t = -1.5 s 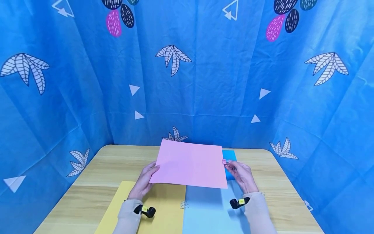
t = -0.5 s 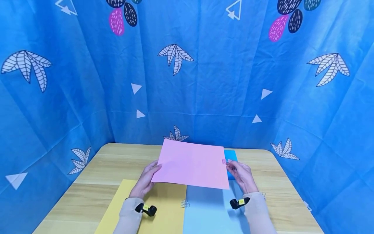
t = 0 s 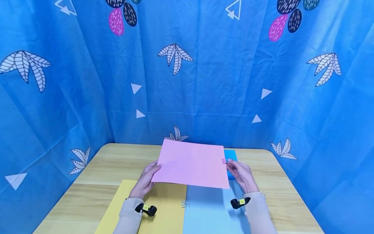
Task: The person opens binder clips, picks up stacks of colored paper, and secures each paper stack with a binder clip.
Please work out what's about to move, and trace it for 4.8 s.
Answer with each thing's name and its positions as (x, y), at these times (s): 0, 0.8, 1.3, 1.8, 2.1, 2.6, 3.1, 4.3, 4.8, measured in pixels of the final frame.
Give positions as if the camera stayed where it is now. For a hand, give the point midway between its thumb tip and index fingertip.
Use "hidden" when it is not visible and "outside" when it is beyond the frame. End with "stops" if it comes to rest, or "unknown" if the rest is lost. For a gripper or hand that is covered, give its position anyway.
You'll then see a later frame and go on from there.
pink paper stack: (191, 163) (188, 161) (186, 160) (182, 160) (181, 159) (176, 161) (171, 160) (148, 163) (147, 167)
pink binder clip: (224, 161) (220, 158) (218, 158) (214, 157) (212, 157) (208, 157) (202, 160) (177, 162) (177, 162)
left hand: (159, 163) (155, 162) (153, 161) (149, 161) (145, 163) (141, 165) (135, 164) (110, 169) (111, 169)
right hand: (227, 161) (224, 161) (219, 166) (212, 167) (210, 167) (205, 168) (202, 169) (212, 163) (213, 164)

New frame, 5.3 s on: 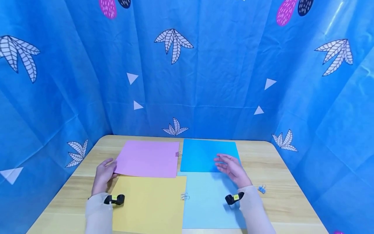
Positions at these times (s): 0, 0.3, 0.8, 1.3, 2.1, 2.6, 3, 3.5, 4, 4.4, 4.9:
left hand: (109, 161) (107, 161) (122, 151) (166, 153) (186, 156) (183, 153) (183, 152) (184, 152) (187, 149) (193, 150) (189, 146)
right hand: (216, 156) (222, 154) (231, 151) (237, 152) (234, 156) (234, 156) (236, 156) (236, 157) (236, 156) (234, 157) (223, 165)

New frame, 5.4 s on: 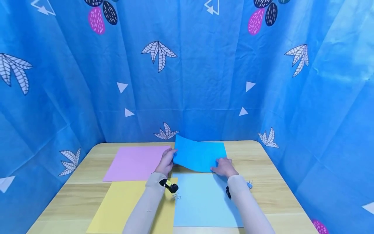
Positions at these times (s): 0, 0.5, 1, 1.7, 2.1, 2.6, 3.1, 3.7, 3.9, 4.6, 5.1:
bright blue paper stack: (200, 156) (200, 157) (200, 157) (198, 150) (195, 149) (190, 154) (187, 158) (184, 160) stops
left hand: (172, 150) (175, 155) (172, 154) (169, 152) (165, 152) (159, 160) (154, 165) (152, 167) stops
right hand: (212, 165) (213, 164) (218, 160) (224, 157) (222, 155) (219, 157) (217, 163) (240, 169) (246, 173) (245, 187) (245, 184)

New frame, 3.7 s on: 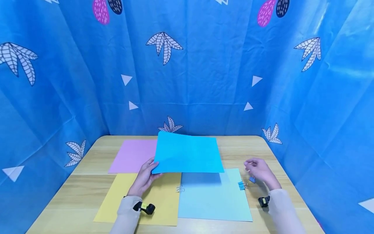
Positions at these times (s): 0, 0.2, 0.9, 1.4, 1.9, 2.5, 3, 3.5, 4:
small blue binder clip: (252, 179) (252, 179) (249, 179) (248, 179) (248, 173) (233, 155) (225, 154) (225, 154) (222, 158)
right hand: (244, 164) (250, 168) (248, 182) (249, 178) (249, 171) (234, 155) (226, 152) (221, 151) (220, 154)

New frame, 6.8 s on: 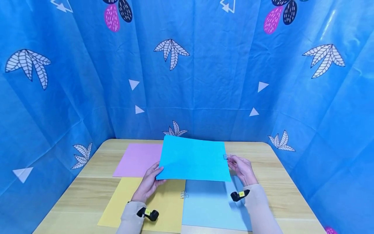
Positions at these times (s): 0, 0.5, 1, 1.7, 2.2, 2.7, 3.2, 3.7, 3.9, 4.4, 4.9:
bright blue paper stack: (194, 159) (193, 159) (191, 156) (194, 158) (201, 156) (213, 156) (212, 161) (210, 162) (208, 160) stops
small blue binder clip: (225, 157) (225, 157) (222, 155) (224, 154) (231, 152) (242, 155) (239, 157) (237, 157) (234, 155) stops
left hand: (160, 164) (160, 164) (158, 164) (160, 165) (164, 166) (164, 166) (164, 167) (171, 170) (174, 170) (176, 169) (177, 166)
right hand: (227, 157) (227, 157) (222, 159) (224, 161) (230, 159) (241, 162) (239, 164) (237, 163) (237, 161) (234, 159) (233, 158)

